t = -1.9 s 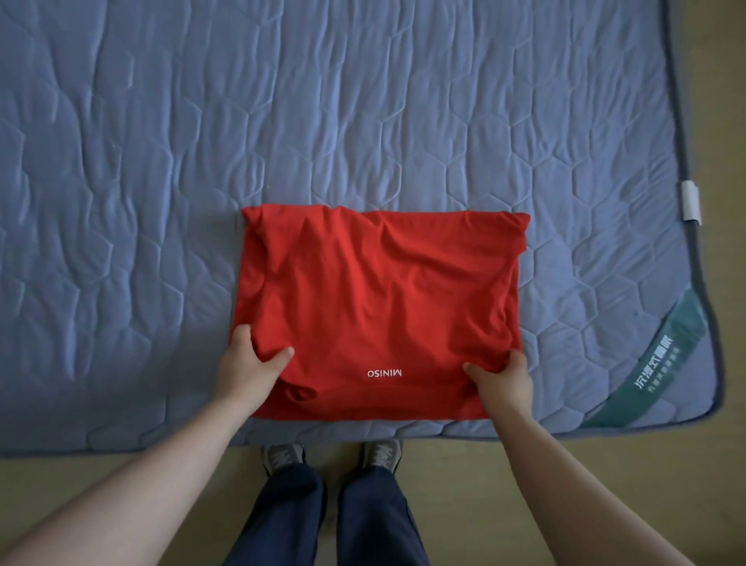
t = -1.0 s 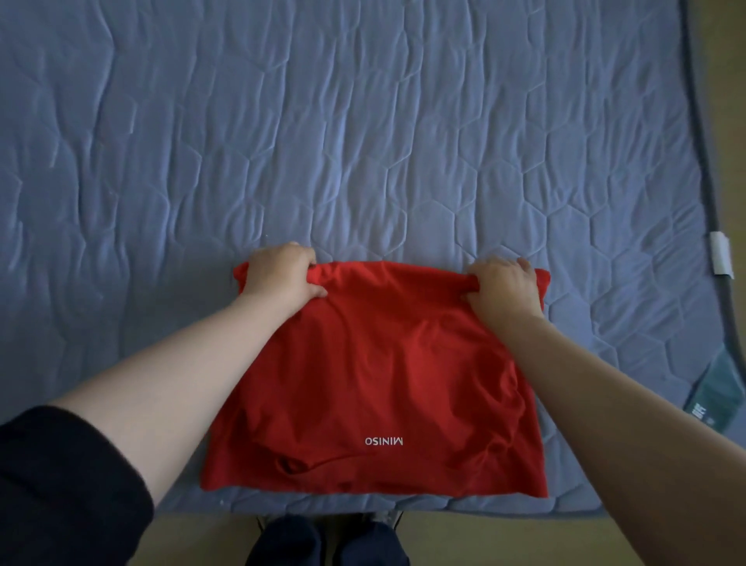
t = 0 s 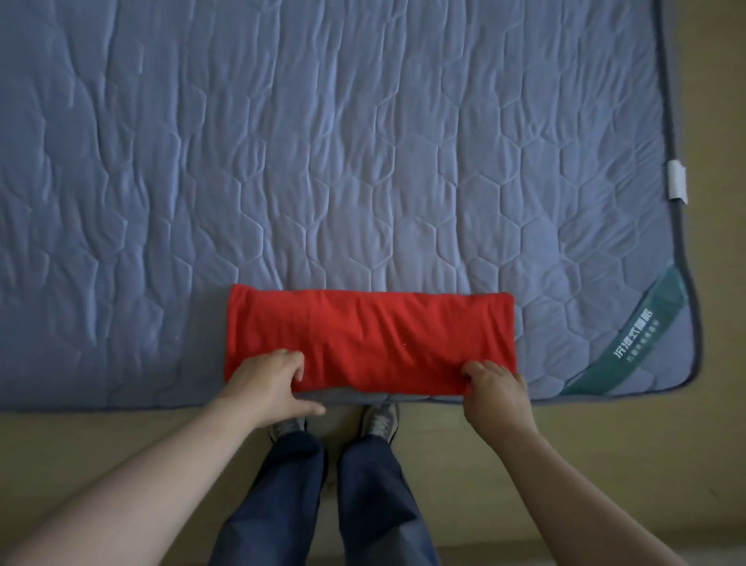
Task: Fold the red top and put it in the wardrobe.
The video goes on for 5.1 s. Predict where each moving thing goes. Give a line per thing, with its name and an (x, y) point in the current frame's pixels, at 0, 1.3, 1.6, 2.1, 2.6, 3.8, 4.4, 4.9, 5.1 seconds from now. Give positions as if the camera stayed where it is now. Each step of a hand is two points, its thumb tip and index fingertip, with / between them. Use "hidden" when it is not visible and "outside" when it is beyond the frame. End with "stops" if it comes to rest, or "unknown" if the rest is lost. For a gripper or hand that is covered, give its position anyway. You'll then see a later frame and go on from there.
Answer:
red top: (371, 341) (373, 345) (375, 342) (273, 340) (257, 338) (78, 271) hidden hidden hidden
left hand: (321, 402)/(296, 380) (389, 355)/(378, 321) (373, 344)/(372, 324) (198, 360)/(208, 359) (188, 359)/(183, 364) outside unknown
right hand: (476, 391)/(465, 373) (466, 333)/(482, 334) (466, 322)/(482, 312) (296, 326)/(315, 311) (276, 325)/(282, 326) (136, 152)/(206, 173) unknown

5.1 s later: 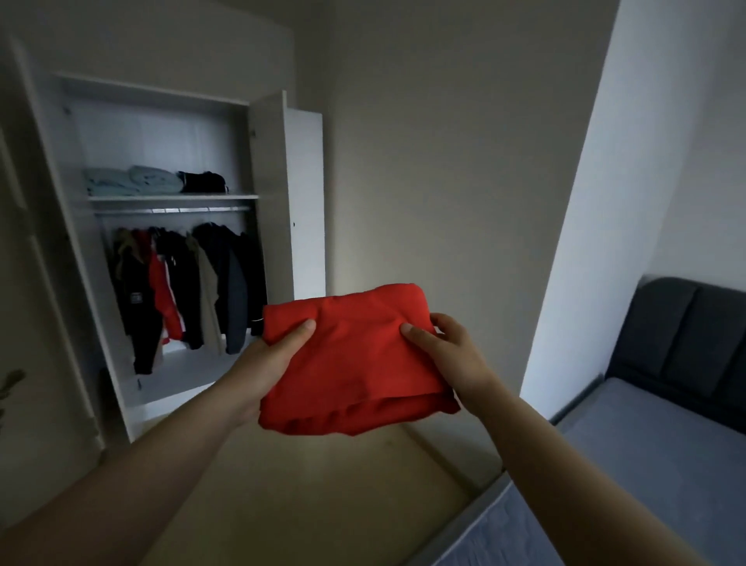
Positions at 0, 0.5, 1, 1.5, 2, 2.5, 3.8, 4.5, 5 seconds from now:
red top: (353, 359) (268, 286) (231, 242) (231, 219) (221, 205) (216, 199) (219, 191) (221, 190) (226, 186)
left hand: (315, 322)/(314, 327) (234, 255)/(230, 262) (203, 218)/(206, 224) (213, 201)/(212, 207) (206, 190)/(207, 193) (204, 185)/(204, 188) (211, 183)/(200, 181) (217, 182)/(214, 188) (209, 186)/(212, 186)
right hand: (402, 324)/(412, 315) (301, 255)/(311, 252) (253, 219)/(263, 219) (250, 201)/(254, 202) (235, 190)/(240, 190) (229, 188)/(232, 189) (230, 188)/(229, 188) (224, 184)/(231, 188) (217, 185)/(224, 184)

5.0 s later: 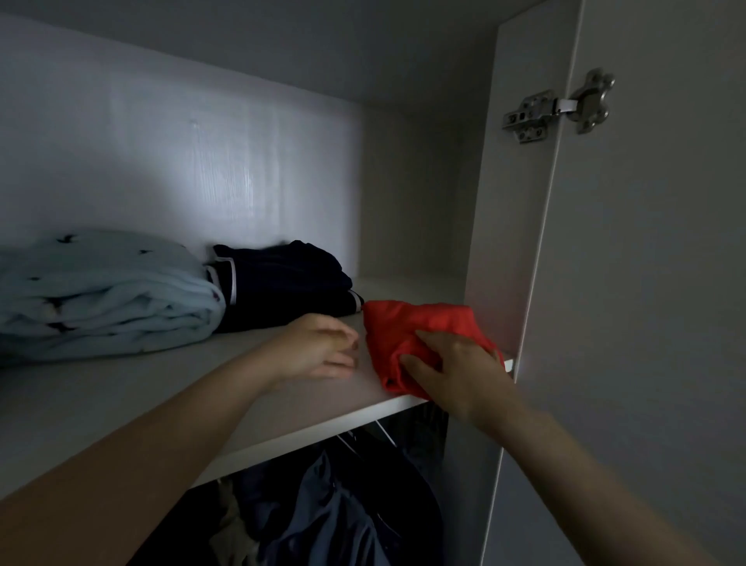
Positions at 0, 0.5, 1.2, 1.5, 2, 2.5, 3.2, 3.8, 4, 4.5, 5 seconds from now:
red top: (422, 343) (417, 326) (391, 293) (396, 290) (386, 280) (388, 279) (401, 289) stops
left hand: (352, 341)/(362, 341) (336, 320)/(338, 279) (337, 311)/(327, 274) (344, 311)/(334, 269) (345, 310)/(337, 269) (348, 307)/(337, 280) (370, 447)/(343, 386) unknown
right hand: (401, 353)/(410, 332) (386, 341)/(403, 309) (382, 309)/(384, 283) (369, 316)/(378, 282) (374, 302)/(373, 274) (384, 292)/(395, 266) (496, 412)/(488, 377) unknown

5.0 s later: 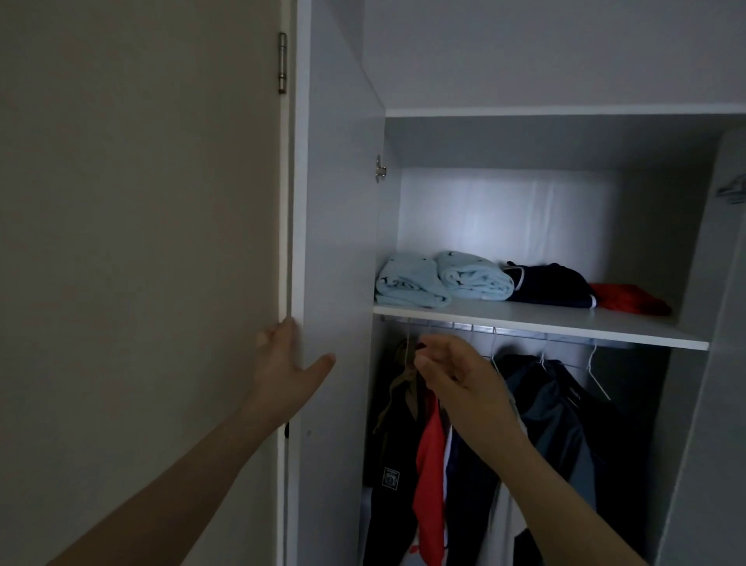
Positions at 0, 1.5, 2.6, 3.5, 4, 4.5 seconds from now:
white wardrobe door: (336, 292) (437, 286) (460, 306) stops
white wardrobe door: (720, 455) (720, 455) (720, 455) outside (730, 321) (631, 304)
left hand: (330, 355)/(302, 331) (545, 356)/(520, 314) (684, 393)/(670, 362) outside (593, 382)/(585, 359) (500, 360)/(496, 341)
right hand: (419, 360)/(418, 341) (636, 342)/(637, 331) outside outside (649, 385)/(678, 385) (548, 347)/(567, 349)

